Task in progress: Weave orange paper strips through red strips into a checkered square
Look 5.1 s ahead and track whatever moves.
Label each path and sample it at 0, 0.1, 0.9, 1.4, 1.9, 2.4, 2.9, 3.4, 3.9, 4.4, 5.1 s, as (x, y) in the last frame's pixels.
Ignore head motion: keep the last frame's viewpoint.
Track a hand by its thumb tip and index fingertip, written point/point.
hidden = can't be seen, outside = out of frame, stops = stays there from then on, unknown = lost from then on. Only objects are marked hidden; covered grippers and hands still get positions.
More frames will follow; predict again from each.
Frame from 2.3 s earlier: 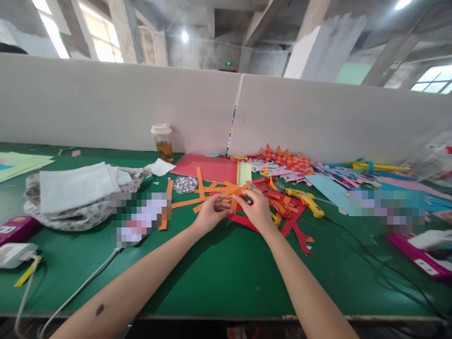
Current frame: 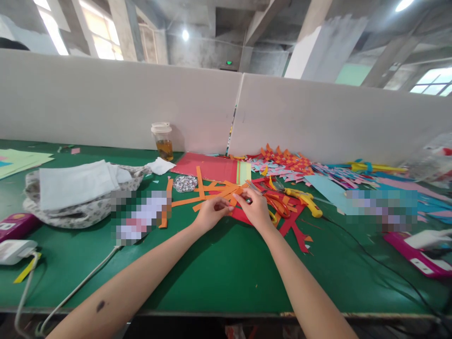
right hand: (235, 195)/(238, 196) (235, 194)/(239, 197) (233, 196)/(235, 196) (235, 195)/(237, 195) (235, 195)/(238, 194) (234, 200)/(240, 185) (233, 202)/(238, 186) (236, 196)/(238, 186) (233, 201)/(238, 204) stops

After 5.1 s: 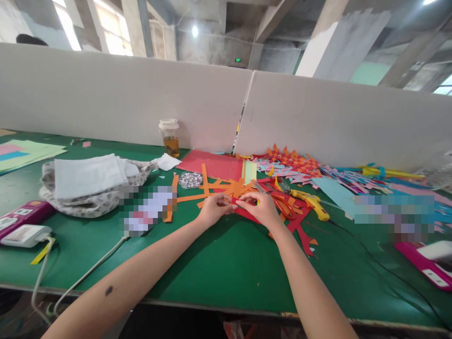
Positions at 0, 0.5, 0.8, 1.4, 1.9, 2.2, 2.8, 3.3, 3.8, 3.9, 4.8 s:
left hand: (239, 207)/(232, 203) (238, 208)/(231, 204) (240, 211)/(233, 207) (240, 207)/(237, 207) (233, 201)/(231, 203) (235, 201)/(232, 202) (236, 201)/(232, 202) (238, 206)/(236, 206) (238, 205)/(237, 209) stops
right hand: (238, 201)/(240, 202) (240, 201)/(241, 199) (241, 197)/(242, 204) (239, 198)/(244, 206) (242, 196)/(242, 196) (242, 196)/(241, 197) (242, 196)/(242, 188) (241, 196)/(247, 201) (238, 199)/(243, 202) stops

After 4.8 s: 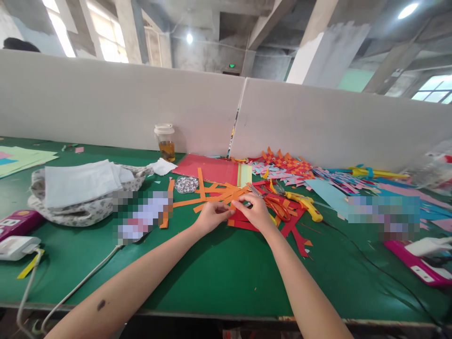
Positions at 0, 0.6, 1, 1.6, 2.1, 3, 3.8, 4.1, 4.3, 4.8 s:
woven red and orange paper strips: (234, 205) (234, 204) (233, 204) (232, 198) (223, 189) (234, 196) (238, 197) (228, 191) stops
left hand: (234, 211)/(232, 216) (233, 210)/(231, 212) (233, 207)/(230, 209) (226, 197)/(224, 200) (213, 188)/(210, 193) (226, 198)/(226, 201) (234, 207)/(230, 208) (229, 202)/(227, 201) (226, 200)/(225, 198) (230, 202)/(224, 201)
right hand: (234, 201)/(237, 205) (234, 203)/(236, 207) (235, 200)/(236, 202) (236, 198)/(249, 182) (237, 196)/(242, 185) (233, 198)/(235, 205) (233, 200)/(241, 210) (239, 194)/(243, 194) (236, 195)/(236, 199) (236, 197)/(239, 194)

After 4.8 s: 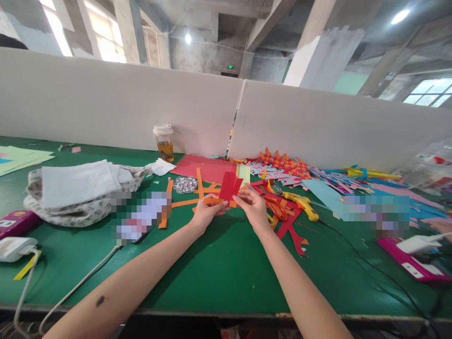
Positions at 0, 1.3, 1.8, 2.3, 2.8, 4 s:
left hand: (229, 202)/(223, 201) (234, 210)/(226, 203) (233, 208)/(223, 200) (231, 206)/(222, 198) (231, 205)/(221, 199) (234, 208)/(226, 201)
right hand: (234, 197)/(238, 194) (234, 197)/(243, 191) (233, 198)/(241, 189) (234, 201)/(238, 187) stops

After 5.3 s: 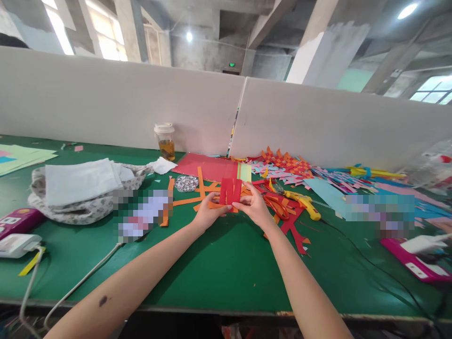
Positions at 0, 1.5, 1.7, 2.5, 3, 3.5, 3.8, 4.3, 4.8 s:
left hand: (233, 206)/(226, 197) (229, 201)/(223, 196) (229, 200)/(223, 195) (228, 200)/(222, 194) (225, 197)/(220, 190) (225, 197)/(220, 194) (225, 196)/(224, 197) (226, 197)/(223, 196) (230, 203)/(226, 197)

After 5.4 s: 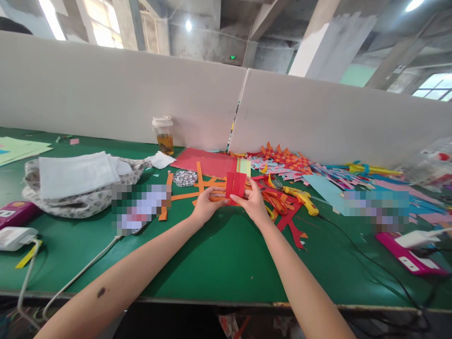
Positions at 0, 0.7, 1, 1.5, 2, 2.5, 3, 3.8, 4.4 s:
left hand: (231, 200)/(225, 191) (231, 198)/(225, 198) (232, 200)/(226, 197) (233, 202)/(228, 197) (234, 203)/(228, 198) (230, 198)/(225, 195) (231, 200)/(226, 196) (231, 201)/(228, 197) (235, 208)/(231, 202)

